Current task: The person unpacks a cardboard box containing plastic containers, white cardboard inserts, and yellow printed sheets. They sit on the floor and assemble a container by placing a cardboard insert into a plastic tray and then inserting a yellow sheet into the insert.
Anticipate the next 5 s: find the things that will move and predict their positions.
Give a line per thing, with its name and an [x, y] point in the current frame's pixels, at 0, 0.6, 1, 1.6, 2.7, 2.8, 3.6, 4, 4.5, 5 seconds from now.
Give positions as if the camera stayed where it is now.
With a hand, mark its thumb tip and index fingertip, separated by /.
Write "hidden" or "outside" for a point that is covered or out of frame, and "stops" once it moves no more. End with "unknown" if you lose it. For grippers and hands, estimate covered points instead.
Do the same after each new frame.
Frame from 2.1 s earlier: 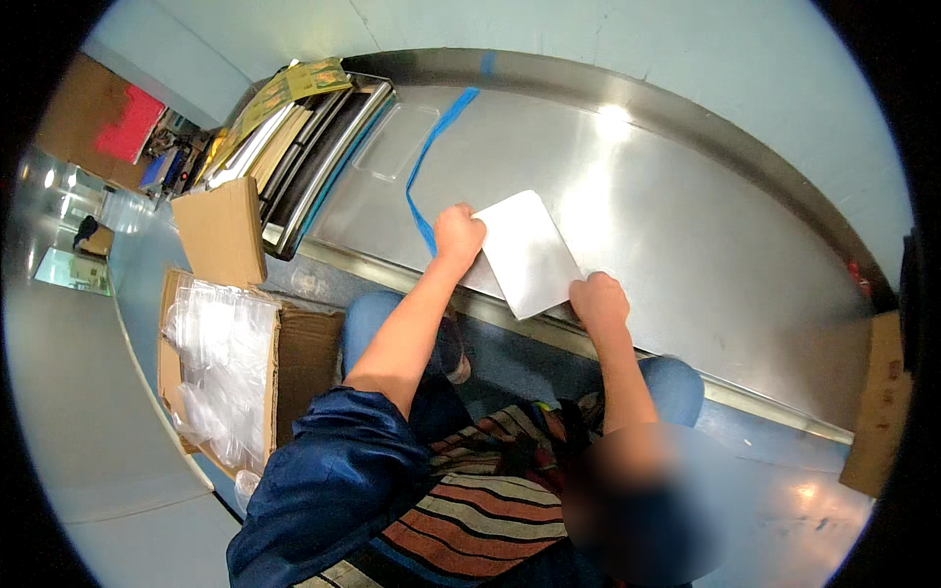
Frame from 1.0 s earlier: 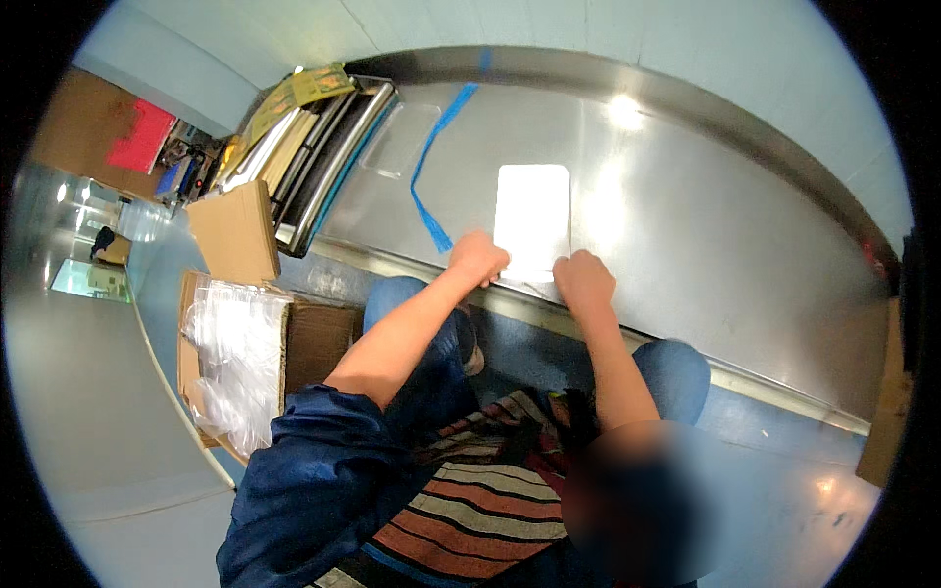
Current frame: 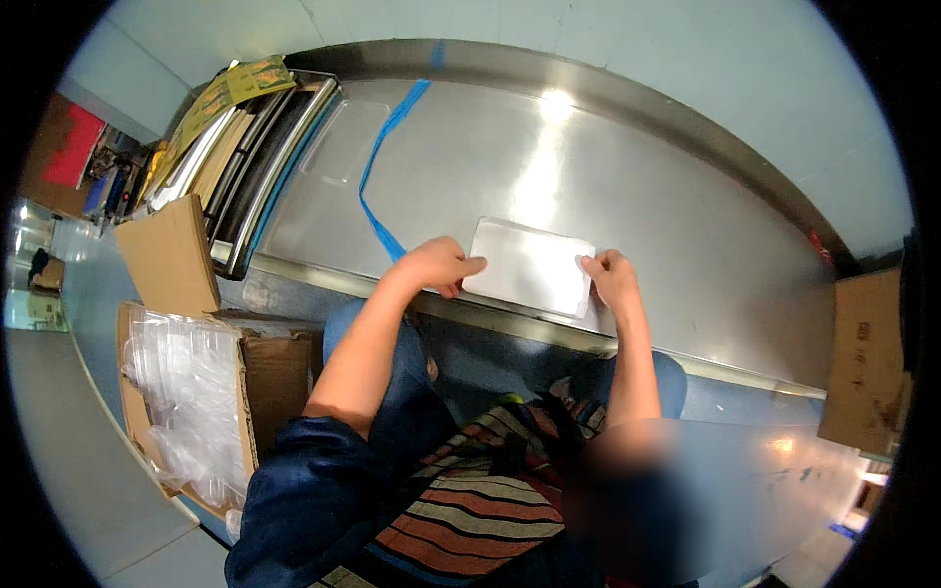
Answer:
plastic tray with white and gold insert: [529, 268] [538, 265] [603, 242] [555, 261] [552, 263] [549, 265] [536, 257] [547, 256] stops
clear plastic lid: [348, 141] [348, 141] [348, 141] [348, 141] [348, 141] [348, 141] [348, 141] [348, 141] [346, 117] [576, 244]
left hand: [477, 267]/[458, 277] [479, 245]/[480, 260] [481, 209]/[497, 221] [501, 237]/[493, 235] [572, 234]/[563, 216] [572, 237]/[570, 221] [491, 242]/[481, 224] [485, 189]/[474, 194] [344, 146]/[341, 147] [492, 189]/[507, 216]
right hand: [583, 258]/[594, 272] [596, 271]/[601, 277] [625, 260]/[628, 253] [610, 265]/[616, 265] [601, 254]/[607, 254] [598, 257]/[605, 258] [568, 263]/[569, 254] [540, 272]/[557, 266] [536, 275]/[552, 271] [649, 229]/[641, 224]

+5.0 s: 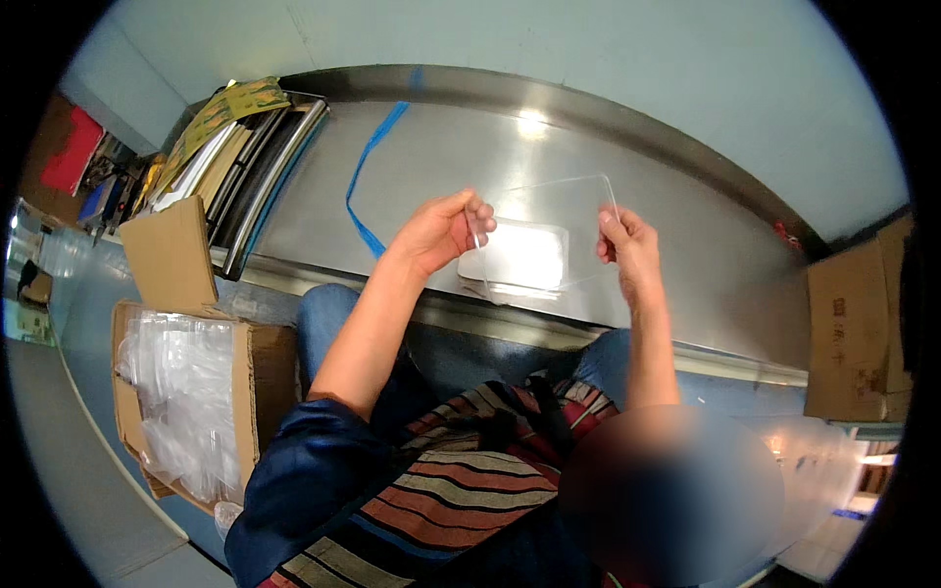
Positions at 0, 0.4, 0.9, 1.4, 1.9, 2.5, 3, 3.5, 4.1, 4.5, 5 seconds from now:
plastic tray with white and gold insert: [516, 257] [516, 257] [516, 257] [520, 260] [524, 233] [523, 239] [514, 232] stops
clear plastic lid: [541, 235] [531, 275] [518, 259] [520, 259] [525, 231] [523, 237] [515, 231] stops
yellow printed label sheet: [223, 113] [223, 113] [223, 113] [223, 113] [223, 113] [223, 113] [223, 113] [229, 125] [235, 115] [302, 135] [364, 174]
yellow printed label sheet: hidden hidden hidden hidden hidden hidden hidden hidden hidden [272, 135] [345, 171]
left hand: [465, 186]/[478, 208] [475, 251]/[482, 252] [463, 236]/[460, 237] [463, 242]/[462, 244] [468, 237]/[472, 229] [487, 240]/[470, 242] [249, 129]/[248, 129] [184, 178]/[186, 177] [187, 160]/[188, 161] [330, 145]/[330, 139] [338, 196]/[324, 191]
right hand: [602, 216]/[598, 215] [586, 275]/[579, 271] [570, 260]/[572, 264] [569, 265]/[568, 270] [577, 261]/[580, 248] [573, 264]/[592, 257] [542, 260]/[554, 230] [546, 268]/[557, 237] [545, 270]/[557, 240] [544, 266]/[554, 237] [533, 266]/[546, 236]

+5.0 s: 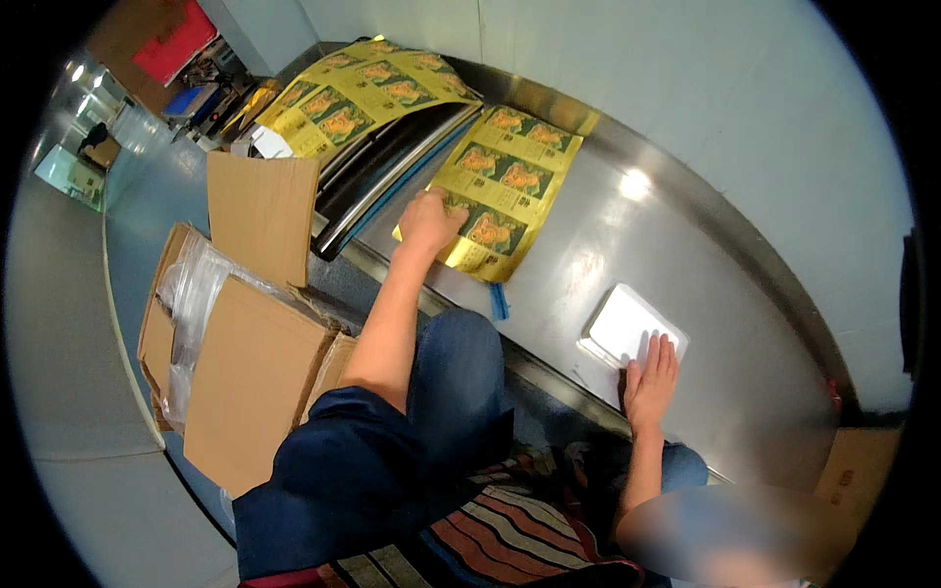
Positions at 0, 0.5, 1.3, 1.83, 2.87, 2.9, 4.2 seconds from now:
yellow printed label sheet: [493, 191] [494, 183] [490, 185] [517, 215] [509, 212] stops
yellow printed sticker label: hidden hidden hidden [532, 267] [531, 270] [531, 270] [395, 192]
left hand: [471, 215]/[455, 202] [508, 271]/[491, 262] [488, 251]/[481, 255] [534, 293]/[536, 281] [540, 286]/[540, 279] [540, 287]/[541, 280] [371, 207]/[379, 202]
right hand: [635, 364]/[657, 339] [638, 359]/[660, 336] [640, 357]/[663, 336] [556, 289]/[547, 282] [563, 292]/[564, 275] [564, 291]/[565, 274] [560, 313]/[564, 307]

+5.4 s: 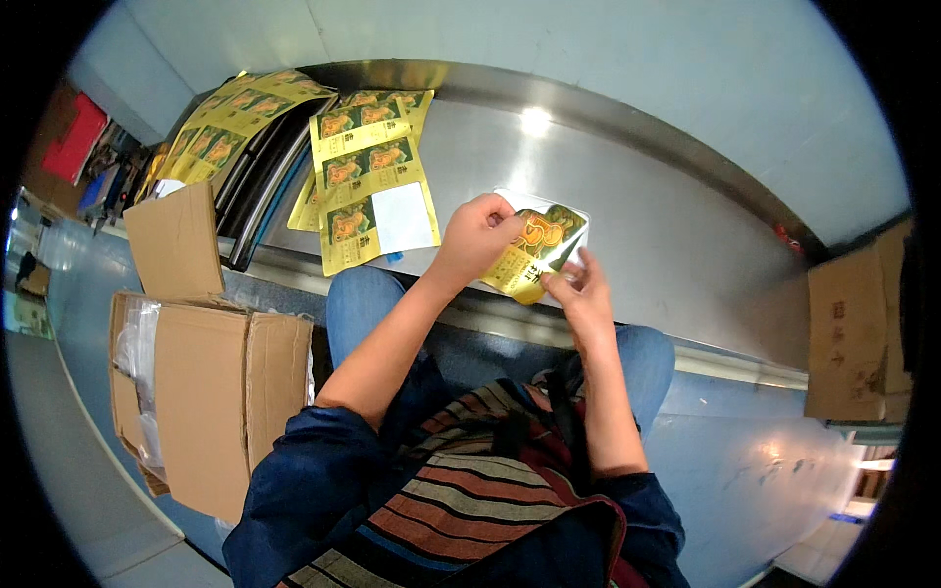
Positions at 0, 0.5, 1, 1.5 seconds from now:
yellow printed sticker label: [532, 251] [524, 279] [541, 315] [561, 252]
left hand: [520, 224]/[514, 229] [496, 277]/[496, 282] [501, 287]/[500, 286] [518, 248]/[514, 238]
right hand: [549, 275]/[576, 251] [547, 307]/[556, 291] [578, 326]/[579, 296] [601, 253]/[610, 238]

